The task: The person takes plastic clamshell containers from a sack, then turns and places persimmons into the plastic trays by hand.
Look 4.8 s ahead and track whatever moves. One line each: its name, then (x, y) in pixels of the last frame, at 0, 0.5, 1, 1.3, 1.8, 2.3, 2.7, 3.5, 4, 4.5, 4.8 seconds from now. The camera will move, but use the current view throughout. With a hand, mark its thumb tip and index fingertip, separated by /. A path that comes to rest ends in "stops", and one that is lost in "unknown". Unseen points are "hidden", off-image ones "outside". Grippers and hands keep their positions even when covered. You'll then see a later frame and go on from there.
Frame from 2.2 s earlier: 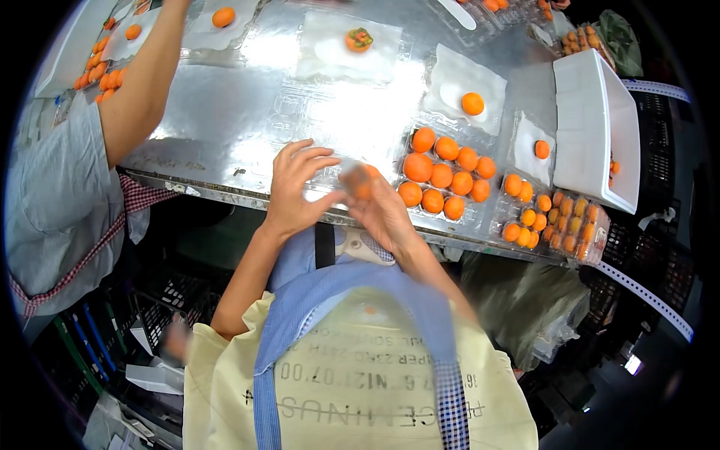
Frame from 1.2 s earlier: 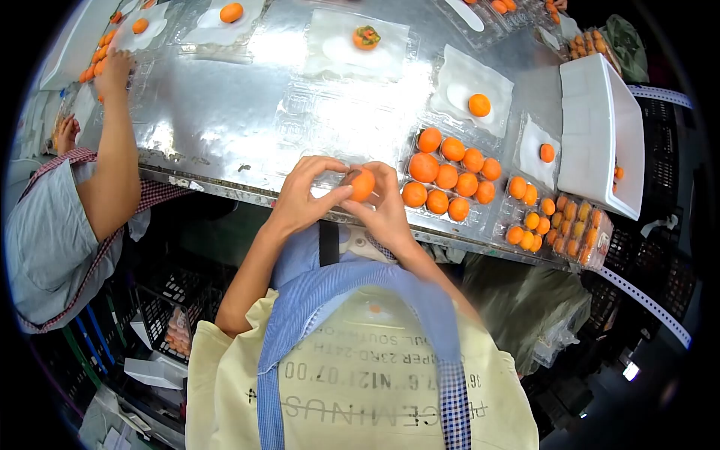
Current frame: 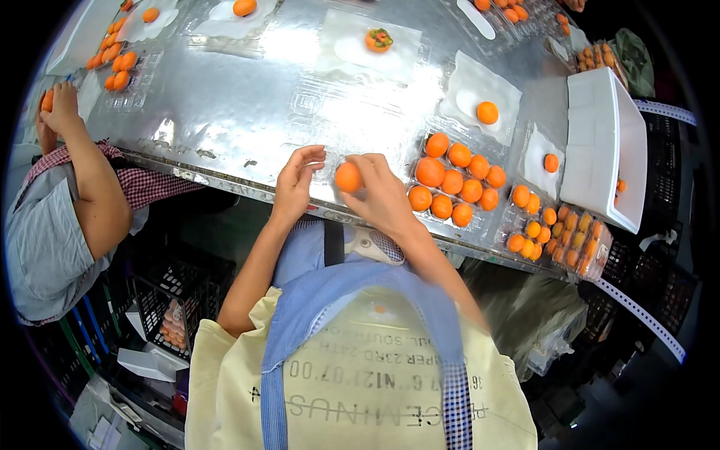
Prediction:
large orange persimmon: (430, 172) (430, 172) (430, 172) (430, 172) (430, 172) (431, 173) (434, 172) (438, 173) (478, 208) stops
left hand: (311, 167)/(322, 148) (318, 167)/(323, 153) (318, 164)/(325, 153) (369, 171)/(370, 155) (436, 189)/(450, 162) (439, 185)/(444, 161) (445, 184)/(443, 157) (450, 178)/(440, 161) (483, 204)/(479, 187) (489, 227)/(484, 190) (488, 228)/(493, 191)
right hand: (348, 194)/(353, 159) (352, 188)/(353, 160) (359, 194)/(366, 160) (437, 207)/(443, 189) (486, 219)/(486, 212) (492, 205)/(493, 200) (481, 201)/(480, 195) (479, 212)/(480, 192) (487, 234)/(498, 193) (484, 229)/(501, 195) (496, 222)/(494, 187)

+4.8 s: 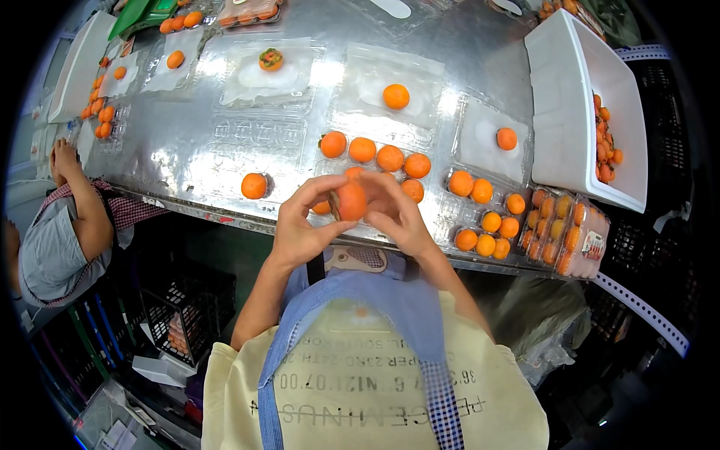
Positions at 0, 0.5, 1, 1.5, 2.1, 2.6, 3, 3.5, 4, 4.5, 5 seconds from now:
large orange persimmon: (349, 201) (373, 189) hidden hidden hidden hidden hidden hidden hidden hidden hidden
orange persimmon: (412, 190) (412, 190) (412, 190) (412, 190) (409, 193) (415, 196) (395, 211) (387, 211) stops
left hand: (353, 224)/(345, 181) (363, 227)/(351, 169) (336, 200)/(337, 181) (321, 202)/(324, 188) (333, 203)/(335, 190) (347, 208)/(349, 192) (391, 233)/(387, 193) (386, 233)/(384, 193) (383, 232)/(382, 195) stops
right hand: (366, 216)/(362, 176) (396, 196)/(378, 176) (599, 146)/(585, 122) (426, 175)/(433, 162) (408, 204)/(418, 180) (416, 208)/(421, 181) (396, 235)/(395, 193) (389, 227)/(388, 191) stops

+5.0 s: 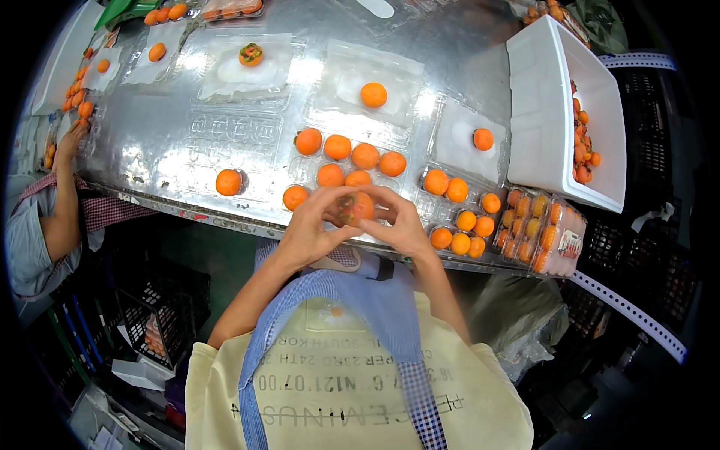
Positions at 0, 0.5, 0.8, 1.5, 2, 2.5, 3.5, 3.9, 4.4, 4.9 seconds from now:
orange persimmon: (358, 208) (606, 177) hidden hidden hidden hidden hidden hidden hidden hidden
orange persimmon with green calyx: (308, 141) (308, 141) (308, 141) (309, 140) (332, 173) (341, 183) (343, 183) (344, 185) (578, 162) hidden
left hand: (355, 231)/(356, 189) (300, 199)/(297, 178) (307, 157)/(298, 134) (308, 149)/(309, 128) (319, 166)/(334, 160) (314, 169)/(347, 168) (344, 202)/(338, 162) (347, 209)/(341, 166) (303, 184)/(299, 159) (276, 178)/(276, 161)
right hand: (361, 222)/(360, 188) (612, 187)/(595, 156) (424, 145)/(424, 132) (360, 187)/(357, 176) (334, 198)/(345, 152) (341, 209)/(348, 162) (355, 201)/(356, 160) (357, 197)/(351, 166) (590, 170)/(581, 158) (582, 164)/(602, 166)

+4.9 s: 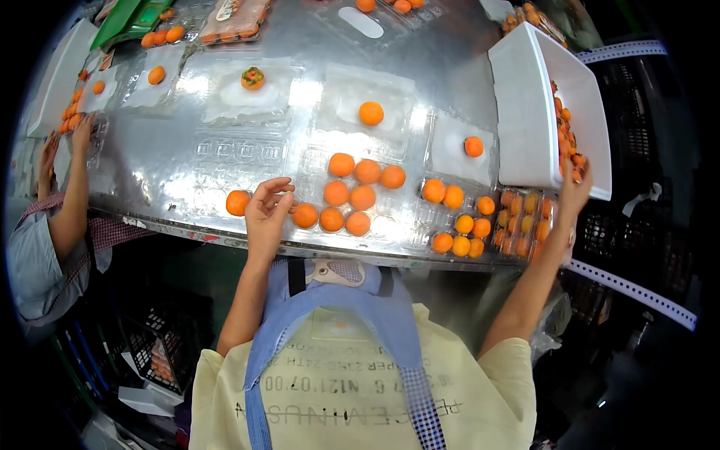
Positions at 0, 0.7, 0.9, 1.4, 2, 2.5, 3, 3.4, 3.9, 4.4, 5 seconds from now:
orange persimmon: (391, 177) (392, 177) (396, 178) (431, 183) hidden hidden hidden hidden hidden hidden hidden
orange persimmon: (367, 171) (367, 171) (367, 171) (367, 171) (367, 171) (370, 171) (379, 193) (380, 199) (383, 202) (407, 199) hidden
left hand: (290, 196)/(288, 180) (325, 203)/(328, 194) (339, 203)/(341, 193) (378, 204)/(379, 191) (326, 199)/(324, 189) (341, 202)/(338, 188) (389, 214)/(380, 174) (384, 211)/(377, 182) (376, 197)/(380, 194) (356, 186)/(375, 199) (300, 194)/(303, 187)
right hand: (566, 159)/(586, 158) (393, 191)/(397, 167) (394, 190)/(399, 169) (437, 185)/(425, 167) (388, 176)/(390, 153) (370, 175)/(376, 155) (398, 185)/(383, 183) (391, 219)/(386, 183) (387, 221)/(388, 187) (402, 216)/(408, 186) (382, 208)/(381, 182)

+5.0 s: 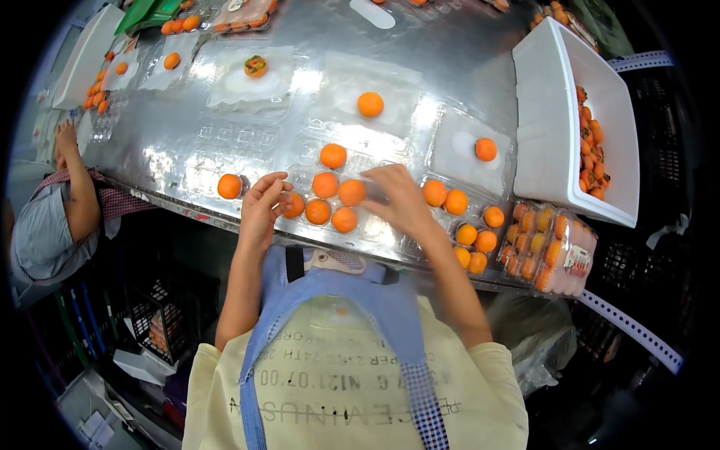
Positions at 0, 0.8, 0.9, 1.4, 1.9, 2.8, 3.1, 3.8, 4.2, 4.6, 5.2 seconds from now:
orange persimmon: (352, 192) (355, 188) (356, 193) (358, 198) (357, 203) (354, 200) (344, 198) (344, 196) (352, 201) (360, 205) hidden
left hand: (279, 181)/(285, 175) (320, 192)/(330, 183) (332, 193)/(350, 187) (338, 199)/(352, 184) (345, 204)/(353, 183) (337, 190)/(348, 179) (322, 179)/(348, 184) (349, 210)/(344, 174) (352, 215)/(340, 175) (354, 219)/(354, 184) (309, 188)/(301, 162)
right hand: (364, 205)/(366, 177) (355, 205)/(365, 168) (357, 212)/(367, 171) (356, 217)/(366, 182) (369, 197)/(368, 191) (344, 218)/(354, 177) (343, 222)/(352, 175) (356, 217)/(356, 180) (351, 220)/(360, 183) (355, 219)/(361, 184) (608, 166)/(593, 140)

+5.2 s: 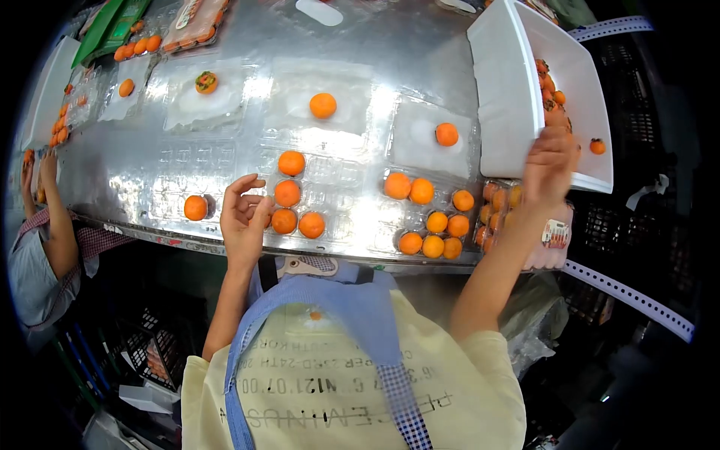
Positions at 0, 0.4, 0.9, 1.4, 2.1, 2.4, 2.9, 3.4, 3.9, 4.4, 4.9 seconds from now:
orange persimmon: (291, 163) (291, 163) (291, 163) (291, 163) (289, 162) (282, 165) (229, 209) (272, 220) (295, 217) (297, 219) (303, 217)
left hand: (268, 201)/(256, 177) (252, 201)/(247, 187) (265, 199)/(264, 188) (218, 199)/(229, 206) (177, 198)/(213, 200) (196, 196)/(221, 193) (215, 227)/(221, 190) (271, 243)/(259, 204) (280, 230)/(291, 193) (293, 242)/(288, 190) (304, 247)/(294, 203)
right hand: (575, 139)/(557, 113) (411, 187)/(415, 164) (398, 198)/(399, 175) (321, 175)/(324, 157) (285, 173)/(294, 152) (276, 174)/(288, 156) (228, 233)/(230, 194) (268, 238)/(268, 196) (314, 217)/(308, 199) (316, 221)/(311, 199) (302, 238)/(308, 200)

